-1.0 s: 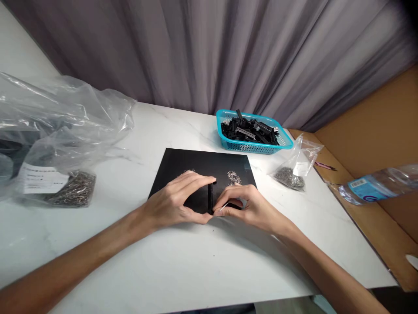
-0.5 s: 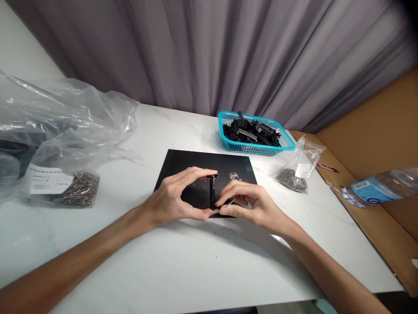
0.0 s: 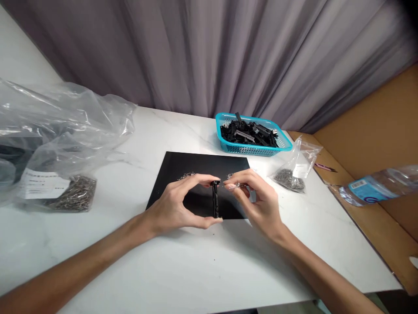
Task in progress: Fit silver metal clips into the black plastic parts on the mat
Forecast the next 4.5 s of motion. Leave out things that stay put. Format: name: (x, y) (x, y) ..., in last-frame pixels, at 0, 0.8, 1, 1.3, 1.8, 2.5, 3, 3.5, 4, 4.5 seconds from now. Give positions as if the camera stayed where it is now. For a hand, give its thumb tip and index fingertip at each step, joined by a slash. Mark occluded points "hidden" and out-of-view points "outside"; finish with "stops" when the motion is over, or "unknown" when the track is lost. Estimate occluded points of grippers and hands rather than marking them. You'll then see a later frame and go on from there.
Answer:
black plastic part: (216, 200) (217, 203) (217, 203) (215, 202) (214, 194) (217, 201) (216, 199) (210, 179) (207, 178) (207, 177)
thin metal tool with white tip: (237, 186) (225, 197) (228, 197) (223, 206) (231, 195) (242, 182) (242, 180) (236, 186) (231, 192) (229, 211)
left hand: (217, 217)/(218, 181) (220, 220)/(222, 185) (221, 219)/(221, 184) (220, 218)/(219, 184) (217, 215)/(216, 180) (218, 220)/(220, 186) (218, 216)/(220, 182) (215, 200)/(219, 197) (215, 194)/(215, 193) (211, 194)/(216, 193)
right hand: (233, 185)/(229, 189) (227, 192)/(220, 189) (226, 190)/(221, 187) (225, 196)/(216, 189) (234, 186)/(219, 175) (233, 184)/(233, 186) (234, 182)/(233, 185) (231, 186)/(228, 193) (225, 190)/(220, 190) (221, 195)/(217, 195)

